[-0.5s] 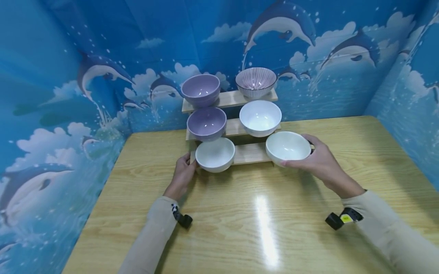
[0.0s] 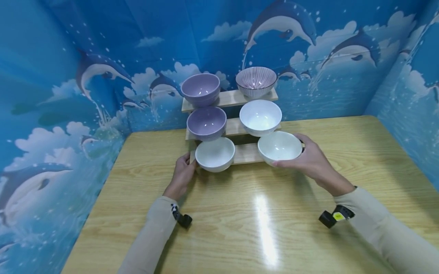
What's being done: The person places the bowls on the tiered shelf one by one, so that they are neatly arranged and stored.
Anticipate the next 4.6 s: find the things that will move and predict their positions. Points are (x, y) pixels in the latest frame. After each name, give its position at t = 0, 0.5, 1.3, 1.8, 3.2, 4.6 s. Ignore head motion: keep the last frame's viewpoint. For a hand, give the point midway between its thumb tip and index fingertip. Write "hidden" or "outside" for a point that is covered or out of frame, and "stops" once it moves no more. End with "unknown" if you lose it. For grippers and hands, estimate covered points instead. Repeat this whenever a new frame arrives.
white ceramic bowl: (280, 148) (277, 147) (271, 147) (269, 147) (266, 147) hidden
right hand: (282, 147) (279, 147) (272, 146) (269, 146) (265, 147) unknown

